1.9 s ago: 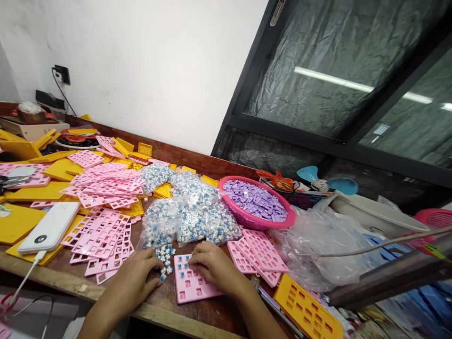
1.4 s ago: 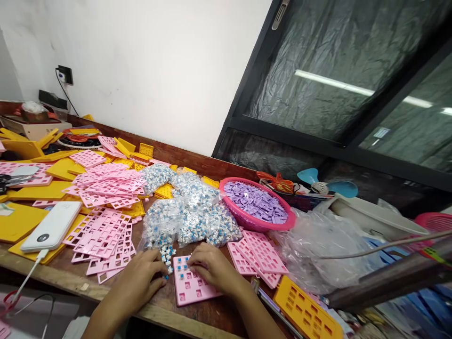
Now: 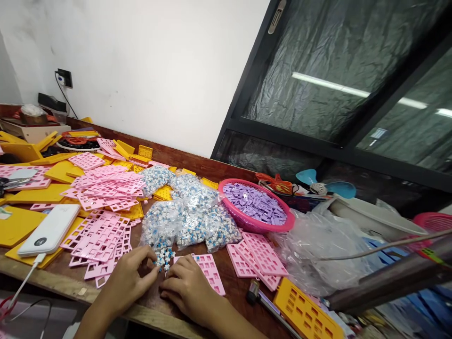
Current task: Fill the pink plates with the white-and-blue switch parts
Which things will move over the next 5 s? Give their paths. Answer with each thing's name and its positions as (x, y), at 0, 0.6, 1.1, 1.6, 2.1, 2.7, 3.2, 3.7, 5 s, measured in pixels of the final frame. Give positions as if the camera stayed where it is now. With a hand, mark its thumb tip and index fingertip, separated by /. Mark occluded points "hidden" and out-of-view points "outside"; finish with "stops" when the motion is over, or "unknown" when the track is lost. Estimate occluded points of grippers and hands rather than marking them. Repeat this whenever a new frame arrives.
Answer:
pink plate with square holes: (202, 276) (202, 276) (202, 276) (199, 279) (200, 280) (197, 279) (195, 277) (194, 276) (192, 279)
left hand: (156, 265)/(156, 266) (161, 263)/(160, 258) (166, 266)/(165, 263) (189, 289)/(191, 289) (191, 288)/(192, 289) (187, 284)/(192, 287) (185, 282)/(187, 287) (195, 298)/(197, 295) (152, 271)/(161, 273)
right hand: (159, 295)/(161, 287) (164, 297)/(167, 282) (172, 290)/(172, 283) (192, 275)/(190, 275) (195, 278)/(190, 279) (194, 276)/(189, 277) (193, 276)/(189, 276) (193, 276)/(187, 276) (179, 269)/(176, 262)

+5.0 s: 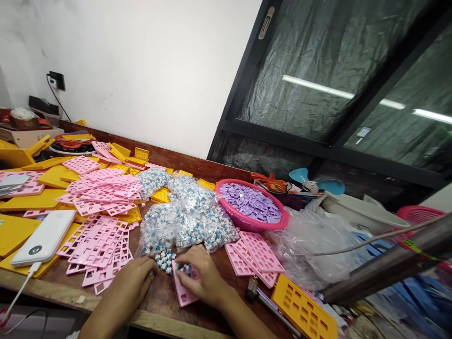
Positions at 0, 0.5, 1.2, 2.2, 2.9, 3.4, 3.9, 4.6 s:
pink plate with square holes: (192, 281) (197, 277) (197, 277) (194, 279) (191, 281) (195, 286) (195, 286) (203, 290)
left hand: (151, 275)/(160, 275) (183, 297)/(195, 300) (180, 295)/(186, 300) (161, 272)/(168, 269) (154, 266)/(159, 267) (157, 267)/(164, 268) (154, 270)/(163, 271) (197, 295)/(205, 293)
right hand: (179, 271)/(176, 265) (197, 263)/(196, 266) (201, 257)/(197, 253) (195, 258)/(196, 260) (191, 261)/(190, 261) (168, 282)/(162, 276) (164, 290)/(166, 288) (194, 246)/(194, 253)

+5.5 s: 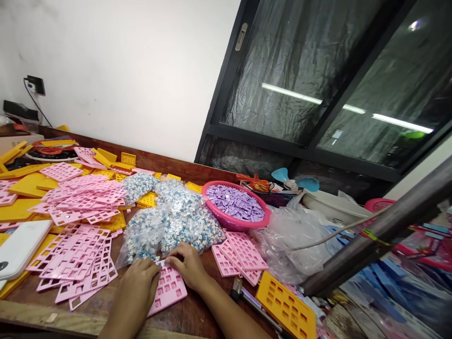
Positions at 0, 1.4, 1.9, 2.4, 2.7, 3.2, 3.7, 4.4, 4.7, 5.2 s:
pink plate with square holes: (164, 288) (158, 290) (156, 293) (156, 293) (156, 293) (166, 293) (164, 291) (164, 291) (160, 291) (155, 290)
left hand: (158, 272)/(163, 274) (131, 272)/(139, 269) (130, 276)/(138, 275) (131, 273)/(142, 265) (143, 277)/(149, 272) (164, 290)/(168, 293) (159, 285)/(162, 290) (147, 289)/(151, 286) (94, 307)/(99, 296) (127, 284)/(137, 286)
right hand: (167, 260)/(166, 261) (168, 276)/(165, 267) (157, 256)/(154, 260) (157, 263)/(151, 261) (164, 260)/(158, 259) (171, 275)/(165, 274) (169, 280)/(164, 277) (168, 277)/(165, 280) (167, 278)/(165, 281) (149, 262)/(151, 264)

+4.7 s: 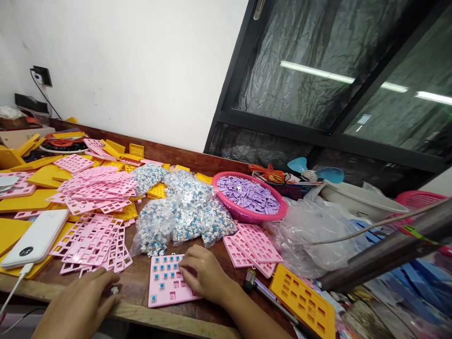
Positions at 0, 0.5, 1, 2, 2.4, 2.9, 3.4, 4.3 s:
pink plate with square holes: (174, 280) (170, 279) (170, 279) (175, 268) (179, 265) (180, 269) (178, 270) (174, 277)
left hand: (112, 291)/(117, 282) (143, 273)/(151, 274) (137, 261)/(148, 252) (177, 273)/(177, 273) (182, 269)/(179, 272) (177, 272)/(181, 275) (178, 272)/(179, 277) (140, 263)/(144, 266)
right hand: (181, 267)/(179, 270) (162, 252)/(164, 253) (156, 253)/(157, 253) (183, 254)/(180, 252) (182, 255)/(177, 253) (184, 255)/(179, 255) (184, 256)/(183, 256) (172, 250)/(170, 253)

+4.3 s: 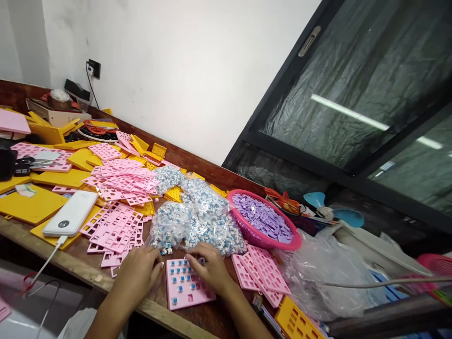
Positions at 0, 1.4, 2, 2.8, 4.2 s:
left hand: (158, 260)/(161, 264) (185, 295)/(199, 297) (185, 290)/(191, 296) (190, 291)/(192, 298) (162, 231)/(167, 221)
right hand: (189, 256)/(186, 257) (203, 272)/(204, 267) (203, 267)/(204, 267) (206, 269)/(203, 266) (178, 249)/(179, 226)

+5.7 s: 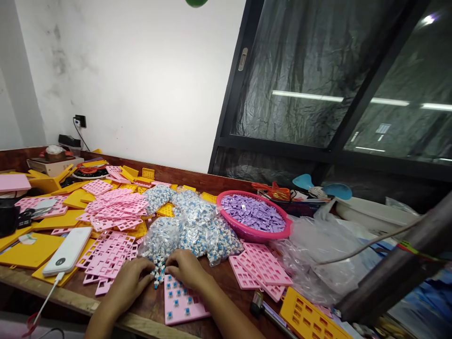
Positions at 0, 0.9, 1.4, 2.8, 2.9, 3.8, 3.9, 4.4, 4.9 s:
left hand: (150, 276)/(155, 271) (190, 291)/(194, 288) (190, 289)/(193, 294) (194, 292)/(199, 288) (194, 291)/(199, 290) (189, 290)/(194, 293) (189, 292)/(194, 294) (171, 290)/(179, 288) (149, 276)/(158, 271)
right hand: (166, 270)/(165, 270) (202, 287)/(203, 284) (199, 294)/(196, 292) (205, 287)/(200, 288) (206, 287)/(201, 288) (202, 289)/(201, 290) (203, 289)/(200, 289) (203, 290)/(200, 292) (162, 282)/(161, 278)

